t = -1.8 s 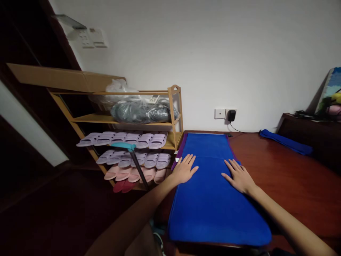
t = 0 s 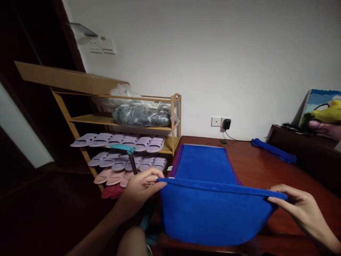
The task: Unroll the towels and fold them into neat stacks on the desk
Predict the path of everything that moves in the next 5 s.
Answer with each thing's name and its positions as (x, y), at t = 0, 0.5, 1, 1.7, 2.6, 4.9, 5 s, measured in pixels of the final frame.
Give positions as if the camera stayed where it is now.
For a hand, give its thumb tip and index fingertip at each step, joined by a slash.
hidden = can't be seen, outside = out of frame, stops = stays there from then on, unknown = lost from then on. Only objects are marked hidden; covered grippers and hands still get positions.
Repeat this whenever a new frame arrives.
blue towel: (216, 213) (215, 189) (213, 161) (205, 170) (205, 169) (206, 149) (205, 149)
stack of blue and purple towels: (205, 164) (205, 164) (205, 164) (205, 164) (174, 164) (180, 148) (180, 148)
left hand: (166, 183)/(161, 183) (167, 139)/(166, 137) (179, 118)/(176, 119) (186, 138)/(186, 139) (205, 184)/(206, 168) (204, 158)/(202, 151) unknown
right hand: (267, 200)/(268, 196) (281, 152)/(277, 149) (256, 123)/(256, 125) (223, 139)/(224, 143) (213, 180)/(215, 169) unknown

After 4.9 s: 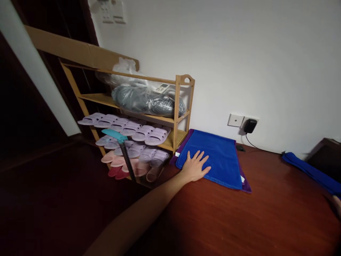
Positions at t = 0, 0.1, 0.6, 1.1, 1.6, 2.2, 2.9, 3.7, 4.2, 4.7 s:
blue towel: (313, 173) (313, 173) (323, 182) (325, 207) outside outside outside (195, 248) (203, 239) (235, 255)

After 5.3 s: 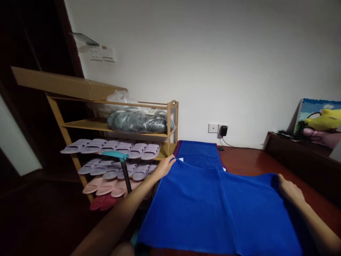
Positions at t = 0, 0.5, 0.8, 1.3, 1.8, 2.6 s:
blue towel: (221, 210) (221, 207) (223, 200) (227, 200) (222, 201) (226, 193)
left hand: (176, 160)/(177, 163) (171, 158)/(171, 161) (170, 156)/(170, 160) (184, 200)/(189, 181) (177, 215)/(185, 193) (181, 202)/(187, 188)
right hand: (280, 182)/(277, 178) (287, 179)/(285, 181) (285, 176)/(283, 176) (265, 180)/(265, 174) (263, 177)/(265, 173) (222, 162)/(225, 167)

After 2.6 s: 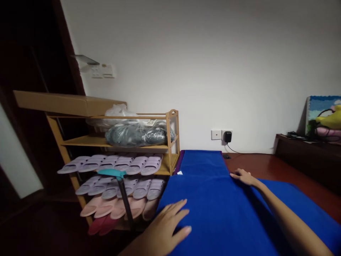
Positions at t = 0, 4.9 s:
blue towel: (240, 213) (255, 174)
left hand: (187, 230)/(193, 210) (201, 123)/(201, 126)
right hand: (231, 173)/(235, 178) outside

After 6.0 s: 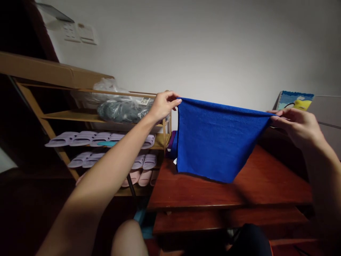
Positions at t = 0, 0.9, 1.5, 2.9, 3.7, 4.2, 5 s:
blue towel: (217, 140) (204, 181) (197, 181) (203, 201) (205, 201) (207, 163) (198, 176)
left hand: (182, 102)/(182, 101) (167, 133)/(167, 128) (174, 150)/(176, 149) (170, 182)/(175, 177) (157, 187)/(157, 190) (154, 127)/(154, 125) (176, 139)/(175, 140)

